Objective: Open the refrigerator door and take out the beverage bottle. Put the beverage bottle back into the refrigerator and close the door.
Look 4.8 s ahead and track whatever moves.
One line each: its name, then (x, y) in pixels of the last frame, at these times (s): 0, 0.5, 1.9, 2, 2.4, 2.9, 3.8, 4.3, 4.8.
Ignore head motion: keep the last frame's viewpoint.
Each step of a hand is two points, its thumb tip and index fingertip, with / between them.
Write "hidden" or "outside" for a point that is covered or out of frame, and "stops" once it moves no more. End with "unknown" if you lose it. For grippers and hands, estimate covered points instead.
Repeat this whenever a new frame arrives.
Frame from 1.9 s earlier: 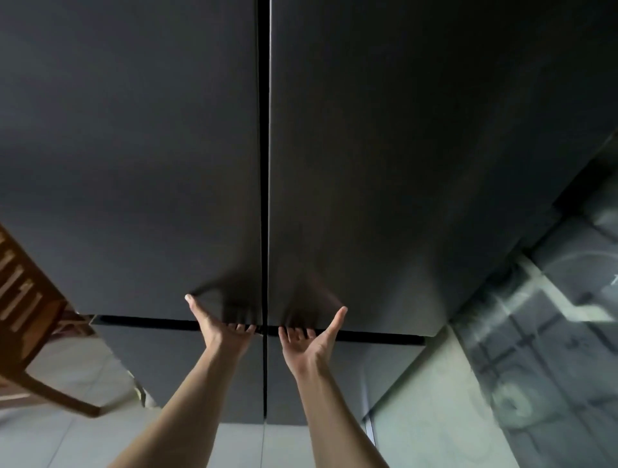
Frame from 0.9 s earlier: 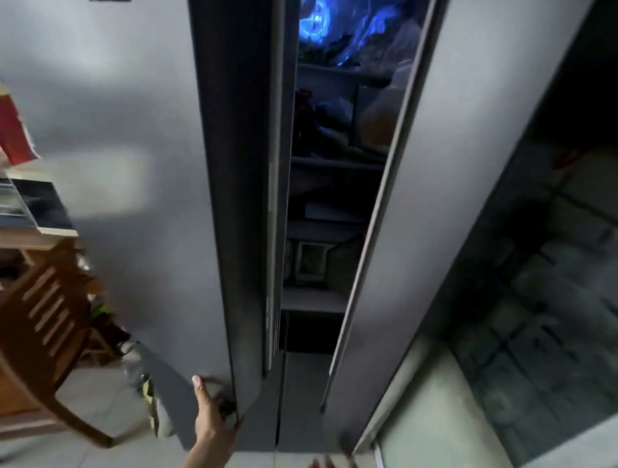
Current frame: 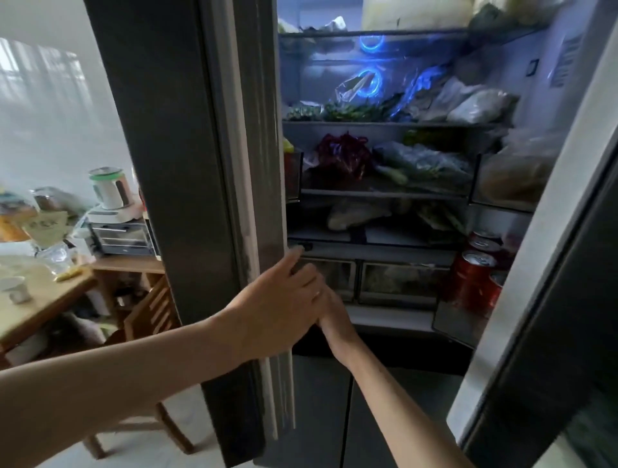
upper left refrigerator door: (203, 193) (153, 192) (48, 201) (48, 201) (48, 201) (48, 201) hidden hidden hidden
small clear beverage bottle: hidden (248, 279) (126, 268) (103, 274) outside outside outside outside outside
white bottle cap: hidden (244, 262) (151, 224) (135, 224) outside outside outside outside outside
left hand: (305, 310)/(310, 286) (234, 316)/(218, 296) (107, 302)/(97, 260) (114, 306)/(91, 249) outside outside outside outside outside
right hand: (304, 287)/(294, 283) (246, 305)/(256, 286) (114, 234)/(144, 232) (97, 233)/(125, 231) outside outside outside outside outside/(5, 243)

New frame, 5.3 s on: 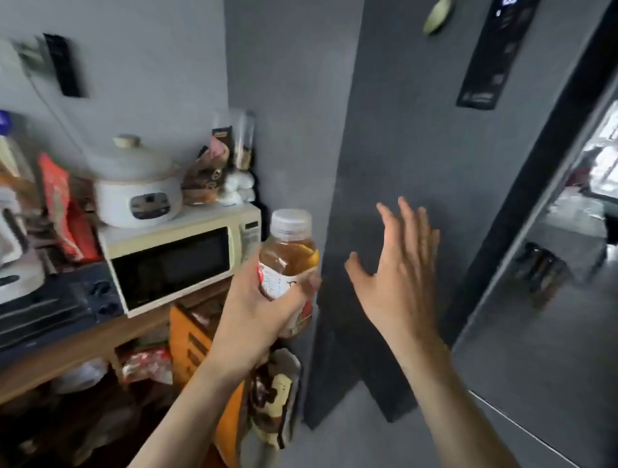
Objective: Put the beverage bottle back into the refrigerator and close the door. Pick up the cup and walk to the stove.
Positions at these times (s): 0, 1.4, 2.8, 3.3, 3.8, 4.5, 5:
upper left refrigerator door: (449, 183) (447, 140) (447, 140) (447, 140) hidden hidden hidden
upper right refrigerator door: hidden (571, 148) (536, 136) hidden hidden hidden hidden
small clear beverage bottle: (289, 275) (476, 174) (470, 176) (440, 351) outside outside outside
white bottle cap: (291, 223) (485, 163) (471, 161) (425, 320) outside outside outside
left hand: (323, 275)/(307, 263) (484, 183)/(478, 162) (479, 180)/(471, 177) (440, 335)/(433, 327) outside outside outside
right hand: (359, 252)/(388, 207) (579, 185)/(606, 185) (465, 191)/(456, 181) (394, 302)/(370, 289) outside outside outside

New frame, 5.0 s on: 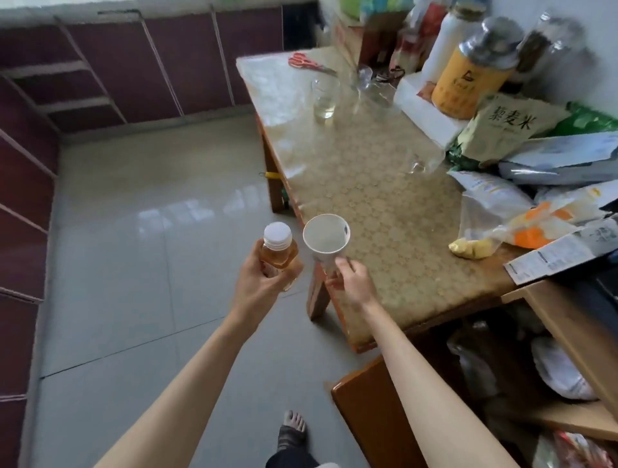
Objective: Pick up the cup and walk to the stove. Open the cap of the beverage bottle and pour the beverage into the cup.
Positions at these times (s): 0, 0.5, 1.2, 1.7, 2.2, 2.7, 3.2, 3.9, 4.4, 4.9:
small clear beverage bottle: (277, 256) outside hidden hidden hidden hidden hidden hidden hidden hidden
white bottle cap: (277, 234) outside hidden hidden hidden hidden hidden hidden hidden hidden
white cup with handle: (326, 240) outside hidden hidden outside outside stops
left hand: (303, 266)/(288, 246) outside unknown
right hand: (336, 259)/(330, 270) outside unknown

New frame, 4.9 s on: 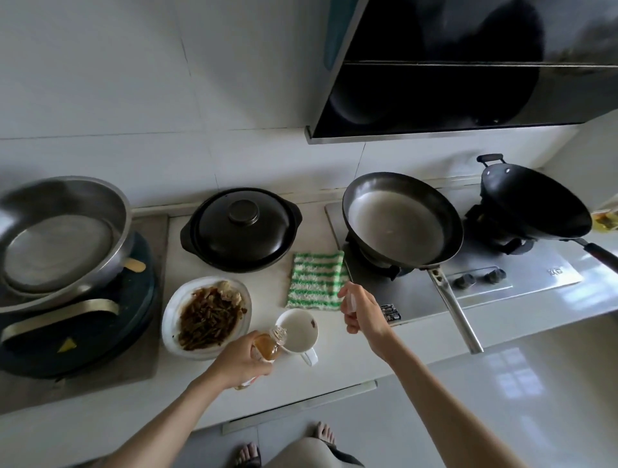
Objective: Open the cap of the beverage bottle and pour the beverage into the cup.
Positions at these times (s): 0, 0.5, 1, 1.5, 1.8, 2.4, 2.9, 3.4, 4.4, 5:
small clear beverage bottle: (261, 351) (262, 348) (264, 346) (265, 344) (267, 342) (267, 339) (269, 340) (267, 346) (268, 328) (263, 337)
white bottle cap: (351, 303) (344, 314) (342, 316) (341, 319) (341, 318) (339, 322) hidden hidden (289, 315) (276, 317)
left hand: (269, 373)/(271, 351) (271, 370)/(265, 353) (270, 367)/(267, 349) (268, 367)/(264, 347) (266, 363)/(261, 344) (264, 359)/(260, 339) (267, 359)/(262, 338) (273, 368)/(271, 339) (274, 351)/(275, 327) (278, 356)/(281, 331)
right hand: (346, 293)/(341, 301) (339, 300)/(335, 311) (338, 306)/(332, 315) (336, 304)/(332, 317) (336, 302)/(332, 316) (334, 303)/(330, 318) (335, 307)/(330, 322) (317, 332)/(319, 327) (281, 305)/(292, 310) (279, 293)/(279, 297)

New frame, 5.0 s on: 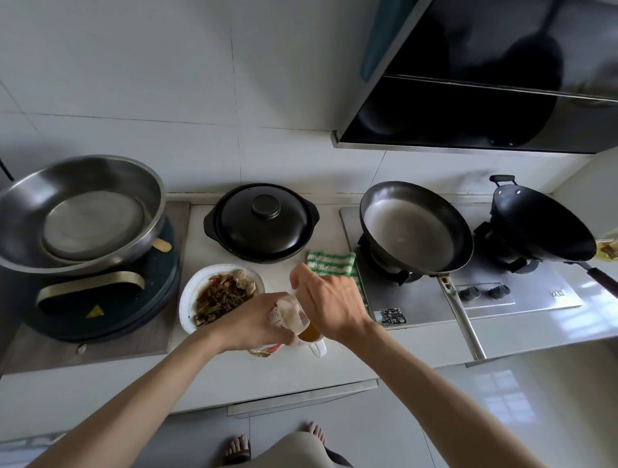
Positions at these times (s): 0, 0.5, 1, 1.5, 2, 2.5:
small clear beverage bottle: (285, 319) (272, 319) (225, 321) outside hidden hidden
white bottle cap: (296, 304) (286, 304) (234, 297) outside hidden hidden
left hand: (298, 338)/(301, 316) (281, 338)/(282, 315) (252, 331)/(238, 306) outside unknown
right hand: (305, 280)/(302, 285) (286, 290)/(295, 287) (288, 303)/(281, 319) (2, 424)/(11, 443) unknown

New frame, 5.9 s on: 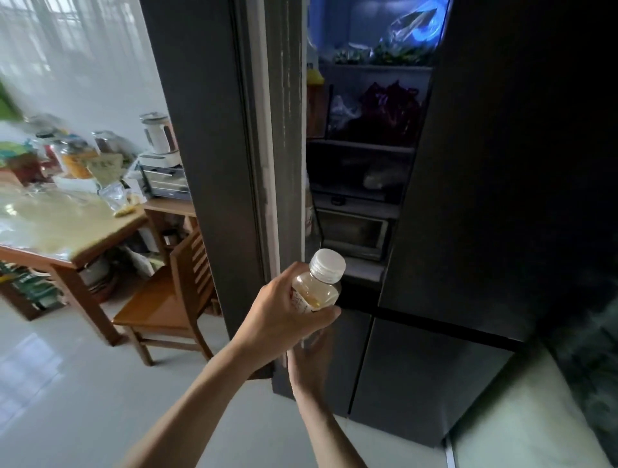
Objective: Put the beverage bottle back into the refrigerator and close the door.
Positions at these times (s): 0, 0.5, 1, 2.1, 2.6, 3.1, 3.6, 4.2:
upper left refrigerator door: hidden hidden (168, 139) (168, 139) (168, 139) (151, 122) (206, 129) (311, 116)
small clear beverage bottle: (314, 294) (277, 285) (218, 221) (190, 211) (186, 226) (172, 223) hidden hidden
white bottle cap: (327, 264) (288, 256) (217, 187) (187, 179) (186, 205) hidden hidden hidden
left hand: (338, 311)/(326, 280) (303, 300)/(289, 273) (249, 227)/(233, 215) (213, 246)/(189, 226) (199, 242)/(191, 233) (56, 113)/(40, 117) (189, 179)/(123, 134) (394, 157)/(354, 115)

